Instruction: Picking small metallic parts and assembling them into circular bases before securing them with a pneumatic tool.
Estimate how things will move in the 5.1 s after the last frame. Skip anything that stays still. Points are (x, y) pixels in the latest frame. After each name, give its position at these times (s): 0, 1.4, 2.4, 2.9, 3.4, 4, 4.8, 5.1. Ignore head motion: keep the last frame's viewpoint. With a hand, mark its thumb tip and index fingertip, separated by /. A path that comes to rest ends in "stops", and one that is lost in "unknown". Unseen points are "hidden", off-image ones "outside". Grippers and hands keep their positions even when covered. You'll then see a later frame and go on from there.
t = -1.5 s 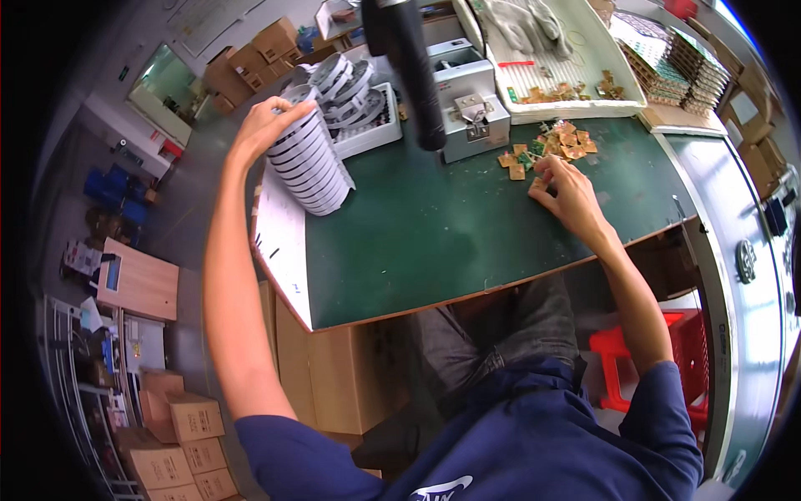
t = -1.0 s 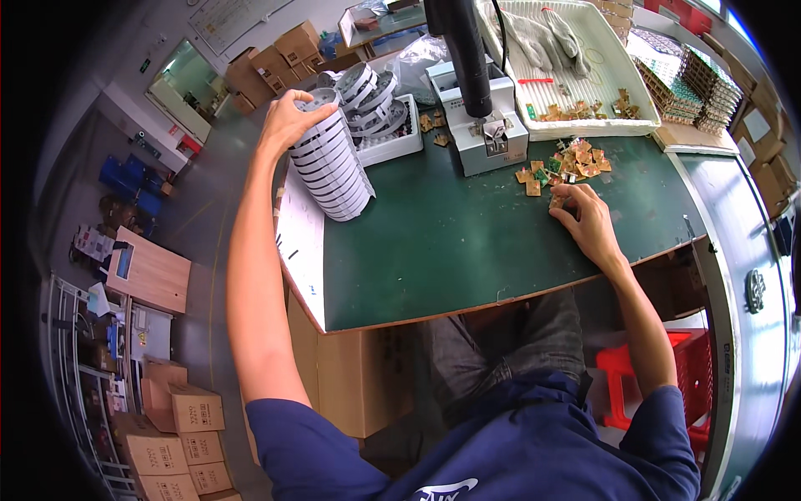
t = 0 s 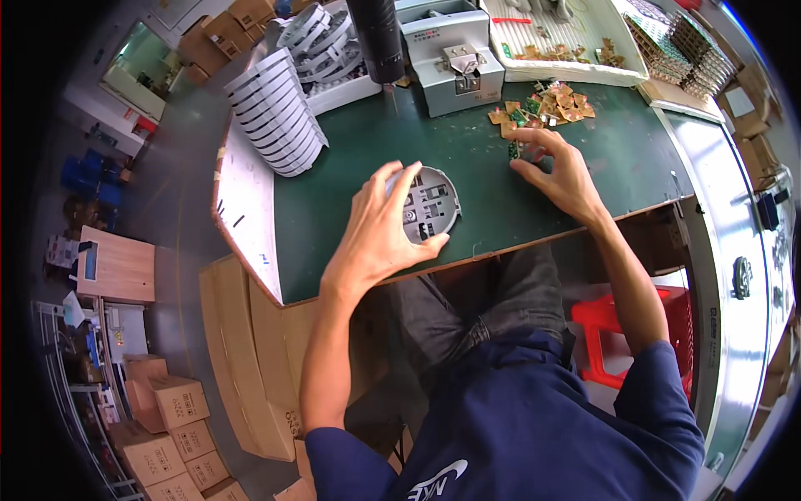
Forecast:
round gray plastic base: (422, 204) (388, 206) hidden hidden hidden hidden hidden hidden
round gray plastic base: hidden hidden (242, 83) (257, 73) (245, 149) (413, 207) (370, 209) (374, 209)
small green and tan circuit board: (517, 149) (528, 163) (545, 162) (554, 150) (550, 146) (531, 155) stops
left hand: (438, 238)/(416, 166) (323, 218)/(391, 163) (202, 338)/(187, 297) (272, 56)/(264, 68) (238, 173)/(221, 112) (435, 243)/(392, 165) (304, 218)/(374, 164) (314, 214)/(382, 164)
right hand: (518, 167)/(512, 135) (528, 171)/(522, 144) (546, 173)/(539, 147) (555, 158)/(544, 138) (555, 156)/(544, 137) (531, 169)/(526, 146) stops

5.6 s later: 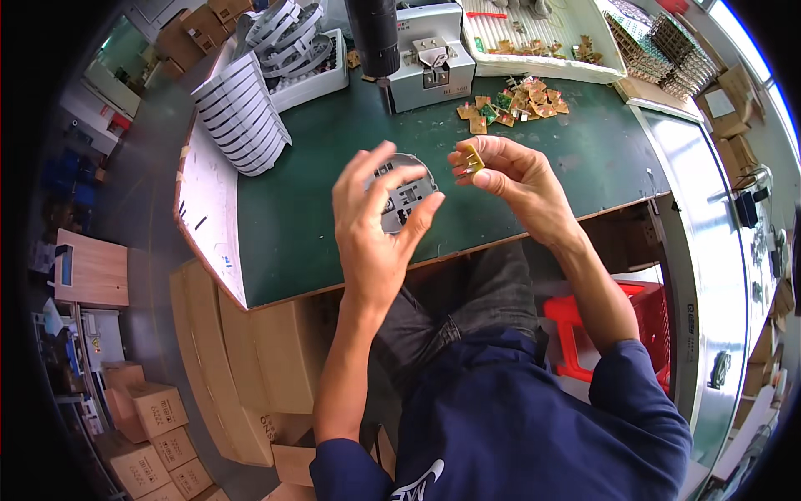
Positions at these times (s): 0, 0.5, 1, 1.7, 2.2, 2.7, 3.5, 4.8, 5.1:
small green and tan circuit board: (471, 159) (447, 178) (443, 189) (440, 192) (436, 194) (408, 158) (382, 169) stops
black powered screwdriver: (374, 33) (374, 33) (374, 33) (374, 33) (374, 33) (374, 33) (374, 33) (427, 8) (421, 25)
left hand: (436, 199)/(409, 167) (437, 196)/(426, 189) (430, 198)/(429, 180) (423, 203)/(421, 185) (420, 208)/(419, 193) (439, 231)/(357, 166) (433, 218)/(375, 170) (428, 222)/(375, 173) (425, 224)/(374, 175)
right hand: (472, 178)/(457, 147) (449, 197)/(438, 164) (448, 206)/(436, 172) (446, 209)/(430, 176) (444, 210)/(427, 177) (427, 164)/(413, 137) (409, 170)/(394, 151) outside outside

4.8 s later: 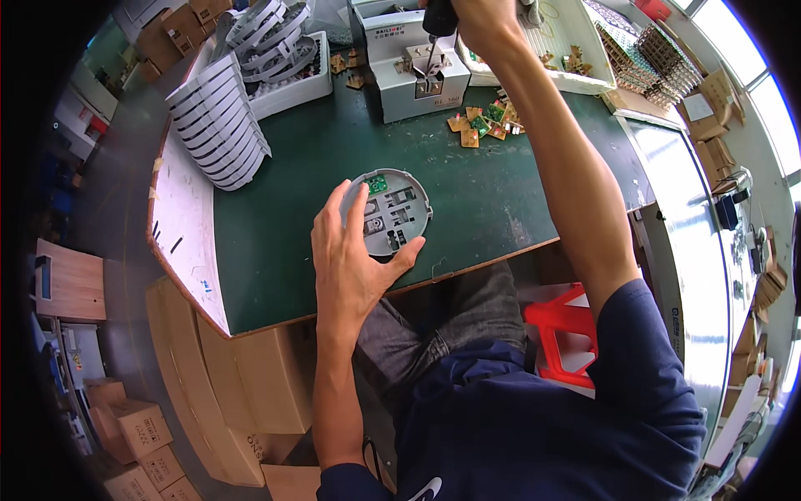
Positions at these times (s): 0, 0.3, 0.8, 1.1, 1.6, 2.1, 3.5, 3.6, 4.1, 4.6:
round gray plastic base: (388, 212) (387, 213) (389, 213) (390, 212) (389, 211) (381, 215) (706, 271) stops
round gray plastic base: hidden hidden hidden hidden hidden hidden (316, 208) (340, 229) (348, 232) (325, 226)
small green and tan circuit board: hidden hidden hidden hidden hidden hidden hidden hidden (497, 136) (470, 158)
black powered screwdriver: (441, 15) (434, 33) (374, 91) (360, 103) (350, 110) (371, 46) (320, 39) stops
right hand: outside outside (325, 61)/(343, 47) (316, 70)/(342, 62) (301, 100)/(326, 85) (326, 90)/(337, 50) (466, 148)/(478, 132) (469, 147)/(478, 130) (493, 136)/(477, 128) (477, 152)/(456, 141)

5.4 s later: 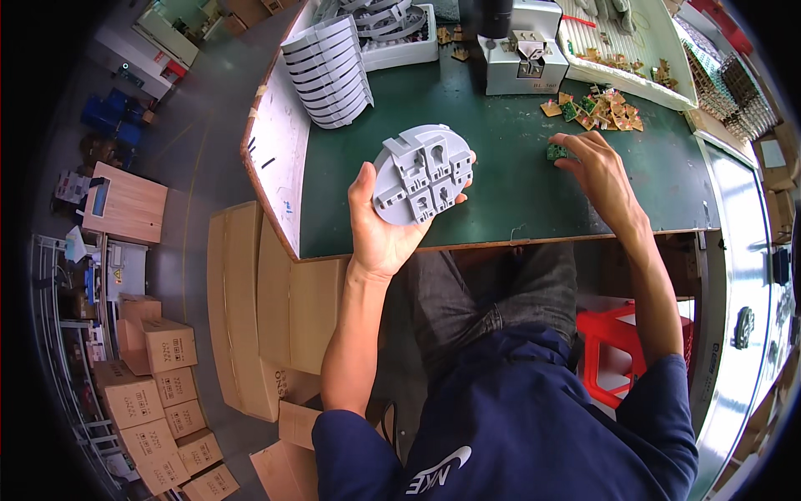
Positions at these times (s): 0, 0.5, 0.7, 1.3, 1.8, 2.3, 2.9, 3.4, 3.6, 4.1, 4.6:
round gray plastic base: (422, 174) (273, 382) (301, 473) hidden hidden hidden hidden hidden hidden hidden hidden
round gray plastic base: hidden hidden hidden (311, 23) (266, 34) (384, 142) (474, 164) stops
small green and tan circuit board: (557, 153) (585, 142) (577, 146) (573, 152) (573, 152) (573, 150) (542, 130) (525, 155) (522, 159) (493, 136) (461, 139)
left hand: (356, 155)/(438, 136) (263, 403)/(256, 370) (289, 492)/(279, 467) (336, 31)/(303, 13) (227, 30)/(282, 16) (314, 130)/(398, 109) (506, 189)/(461, 135) (506, 176)/(501, 158) (508, 180)/(505, 167) (495, 193)/(438, 129) (502, 196)/(447, 133)
right hand: (560, 162)/(553, 134) (591, 153)/(588, 133) (583, 153)/(577, 135) (577, 163)/(576, 141) (575, 163)/(576, 142) (577, 162)/(575, 140) (544, 152)/(531, 120) (527, 174)/(512, 142) (522, 179)/(510, 146) (503, 146)/(491, 119) (476, 147)/(460, 127)

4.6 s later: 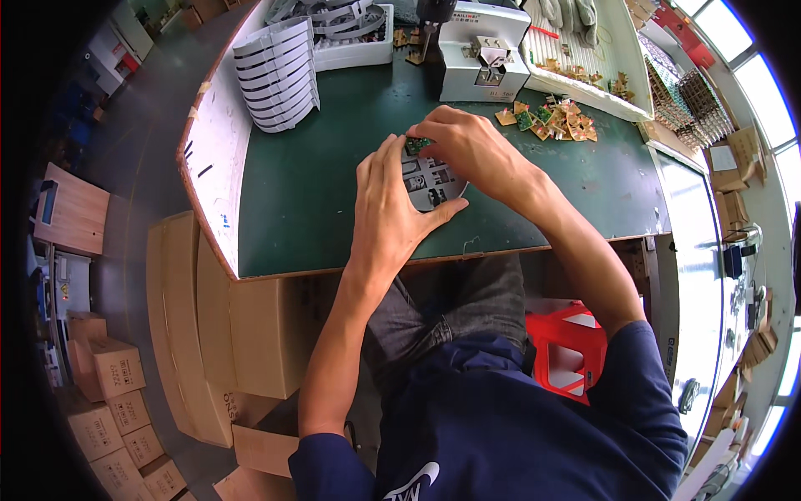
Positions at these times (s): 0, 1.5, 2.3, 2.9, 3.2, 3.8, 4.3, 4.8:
round gray plastic base: (429, 174) (441, 171) (437, 170) (435, 169) (441, 171) (680, 178) (701, 356) (701, 356)
round gray plastic base: (272, 35) (272, 35) (272, 35) (272, 35) (272, 35) (272, 35) (267, 37) (306, 149)
black powered screwdriver: (436, 10) (512, 20) (446, 52) (435, 59) (455, 27) outside stops
left hand: (455, 205)/(400, 138) (455, 214)/(410, 153) unknown
right hand: (430, 154)/(414, 132) outside (405, 24)/(413, 20) (386, 37)/(407, 39) (405, 13)/(416, 13) (674, 182)/(684, 160) (617, 161)/(617, 130) (516, 148)/(521, 126)

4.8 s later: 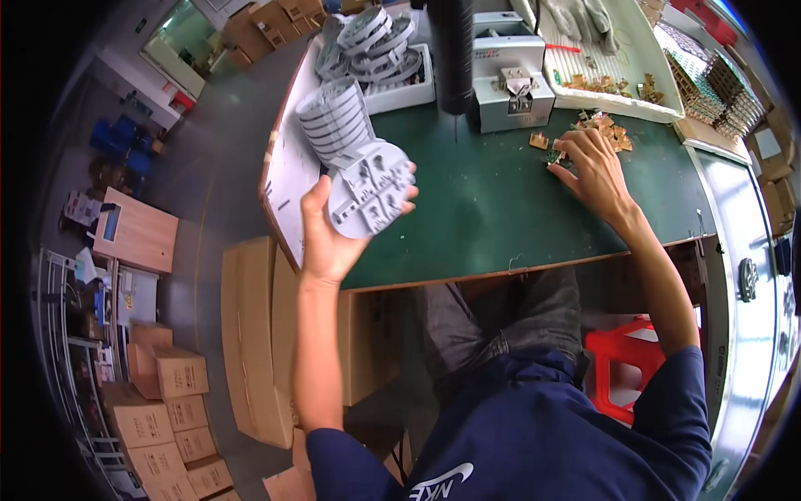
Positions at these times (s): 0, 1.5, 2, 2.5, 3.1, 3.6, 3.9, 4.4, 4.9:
round gray plastic base: (369, 188) (309, 481) hidden hidden hidden hidden hidden hidden hidden
round gray plastic base: (329, 98) (329, 98) (329, 98) (331, 93) (375, 206) (408, 201) (286, 307) outside hidden
small green and tan circuit board: (556, 158) hidden hidden (564, 169) (550, 177) (555, 175) stops
left hand: (322, 168)/(386, 150) (300, 493)/(289, 471) (222, 355)/(212, 319) (353, 97)/(319, 74) (313, 197)/(385, 170) (350, 192)/(415, 169) (260, 331)/(288, 275) (281, 496)/(281, 467) (367, 112)/(332, 82)
right hand: (557, 168)/(559, 146) (580, 152)/(570, 154) (569, 165)/(555, 157) (566, 177)/(557, 151) (557, 186)/(550, 163) (559, 185)/(553, 161) stops

